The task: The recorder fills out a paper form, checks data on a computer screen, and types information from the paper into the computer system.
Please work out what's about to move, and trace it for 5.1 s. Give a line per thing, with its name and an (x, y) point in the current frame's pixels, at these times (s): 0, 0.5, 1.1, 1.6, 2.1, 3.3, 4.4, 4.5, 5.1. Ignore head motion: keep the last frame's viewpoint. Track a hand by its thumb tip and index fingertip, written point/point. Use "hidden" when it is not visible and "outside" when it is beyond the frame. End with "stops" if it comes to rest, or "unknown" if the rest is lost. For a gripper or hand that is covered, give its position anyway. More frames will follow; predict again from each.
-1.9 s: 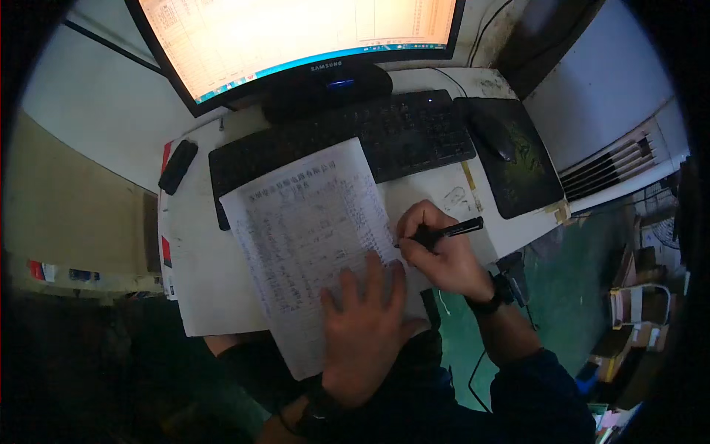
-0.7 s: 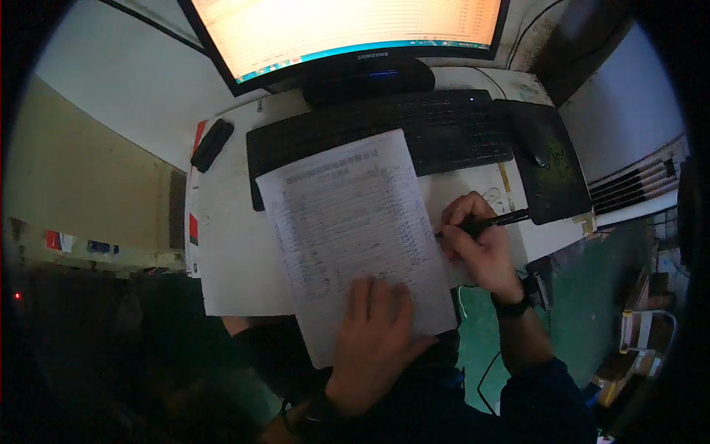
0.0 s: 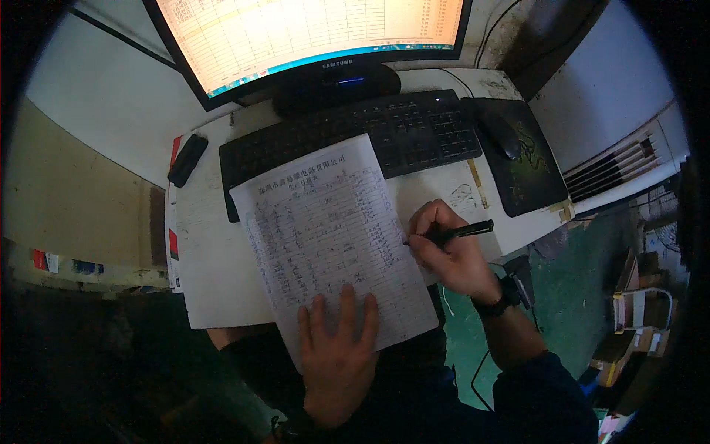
black pen: (453, 233) (452, 230) (455, 234) (450, 236) (461, 226) (413, 226) stops
left hand: (374, 343)/(373, 301) (366, 348)/(367, 301) (371, 350)/(372, 302) (368, 348)/(369, 302) (370, 345)/(372, 298) (358, 333)/(353, 297) (357, 339)/(352, 301) stops
right hand: (411, 246)/(421, 236) (410, 241)/(419, 232) (413, 247)/(423, 236) (412, 247)/(418, 237) (422, 235)/(432, 224) (491, 150)/(493, 125) (491, 148)/(497, 120) (491, 141)/(501, 115) (471, 160)/(471, 137)

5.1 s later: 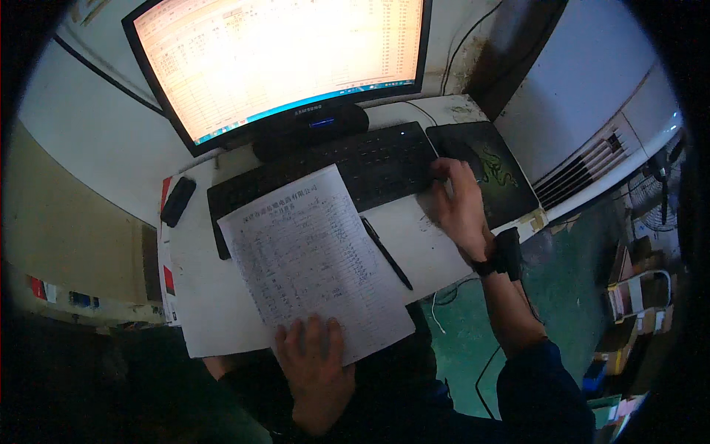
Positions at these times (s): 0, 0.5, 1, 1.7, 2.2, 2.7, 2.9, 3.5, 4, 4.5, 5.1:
right hand: (440, 186)/(438, 165) (432, 181)/(426, 162) (434, 180)/(436, 158) (413, 200)/(406, 182) (424, 191)/(421, 170) (437, 182)/(441, 155) (430, 184)/(435, 157) (408, 186)/(416, 159) (400, 206)/(403, 181) (404, 208)/(405, 186) (409, 202)/(408, 184)

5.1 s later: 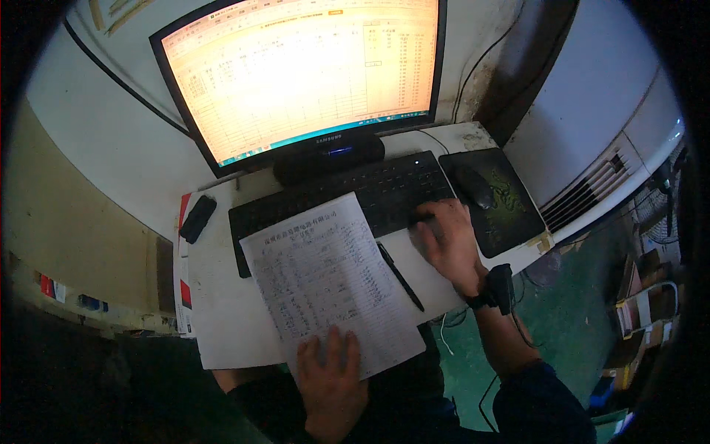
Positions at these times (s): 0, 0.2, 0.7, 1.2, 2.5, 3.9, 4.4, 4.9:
black pen: (401, 276) (401, 276) (403, 279) (426, 256) (428, 260) (432, 277) (438, 273) (399, 283)
left hand: (360, 373)/(353, 339) (356, 367)/(350, 336) (359, 376)/(354, 339) (384, 358)/(379, 327) (390, 350)/(390, 316) (389, 346)/(391, 317) (385, 353)/(386, 324) (370, 379)/(365, 344)
right hand: (421, 229)/(420, 211) (418, 232)/(414, 213) (415, 305)/(425, 292) (410, 286)/(415, 271) (415, 294)/(422, 284) (397, 291)/(407, 283) (404, 285)/(414, 275) (470, 216)/(479, 202)

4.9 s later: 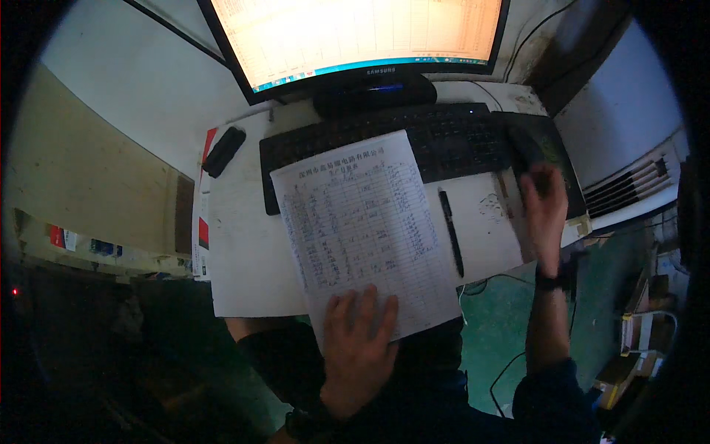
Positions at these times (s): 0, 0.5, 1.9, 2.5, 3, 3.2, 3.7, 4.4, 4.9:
right hand: (519, 183)/(530, 171) (516, 169)/(525, 142) (488, 177)/(488, 153) (474, 187)/(470, 166) (473, 187)/(469, 167) (495, 169)/(501, 145) (494, 168)/(501, 144) (489, 171)/(494, 148) (482, 169)/(488, 148)

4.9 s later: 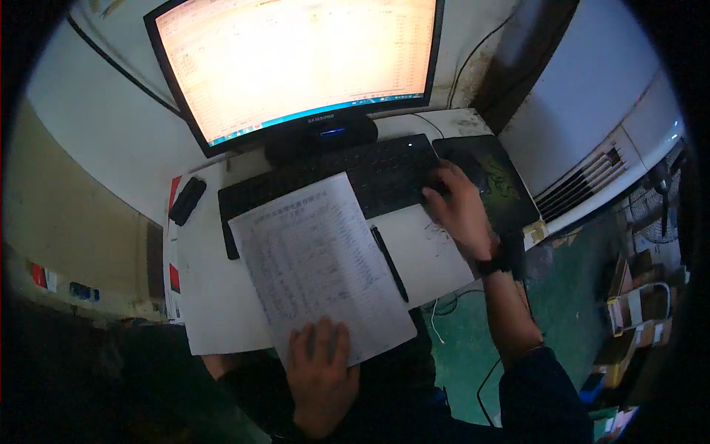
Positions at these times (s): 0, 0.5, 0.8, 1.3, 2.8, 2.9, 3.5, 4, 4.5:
right hand: (427, 193)/(432, 173) (424, 193)/(434, 172) (406, 215)/(406, 190) (410, 213)/(407, 197) (423, 205)/(422, 190) (436, 196)/(439, 174) (442, 194)/(446, 172) (438, 198)/(443, 173) (432, 187)/(428, 170)

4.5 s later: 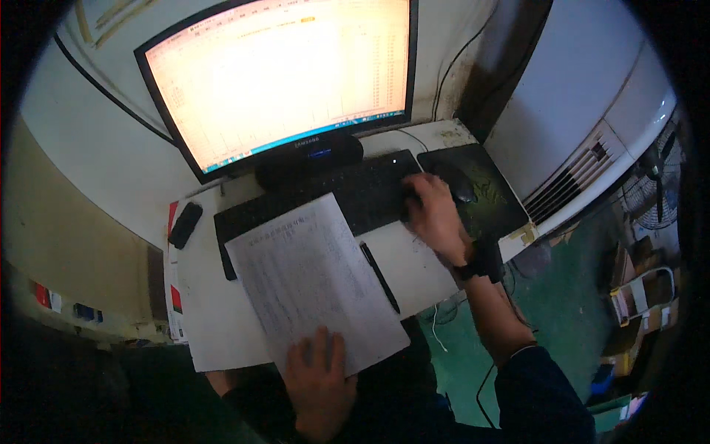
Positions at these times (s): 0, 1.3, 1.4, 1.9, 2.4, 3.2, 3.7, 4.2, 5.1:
black pen: (380, 276) (402, 247) (402, 243) (416, 274) (415, 276) (417, 272) (428, 256) (412, 308) (379, 317)
left hand: (347, 371)/(338, 337) (364, 363)/(352, 330) (368, 360)/(356, 328) (381, 341)/(381, 309) (382, 341)/(382, 309) (382, 338)/(382, 309) (375, 337)/(379, 307) (338, 318)/(326, 316) (236, 290)/(229, 303)
right hand: (416, 199)/(411, 183) (405, 279)/(412, 269) (403, 277)/(410, 267) (382, 290)/(387, 280) (382, 294)/(388, 285) (383, 288)/(390, 281) (392, 274)/(401, 267) (380, 332)/(378, 334) outside

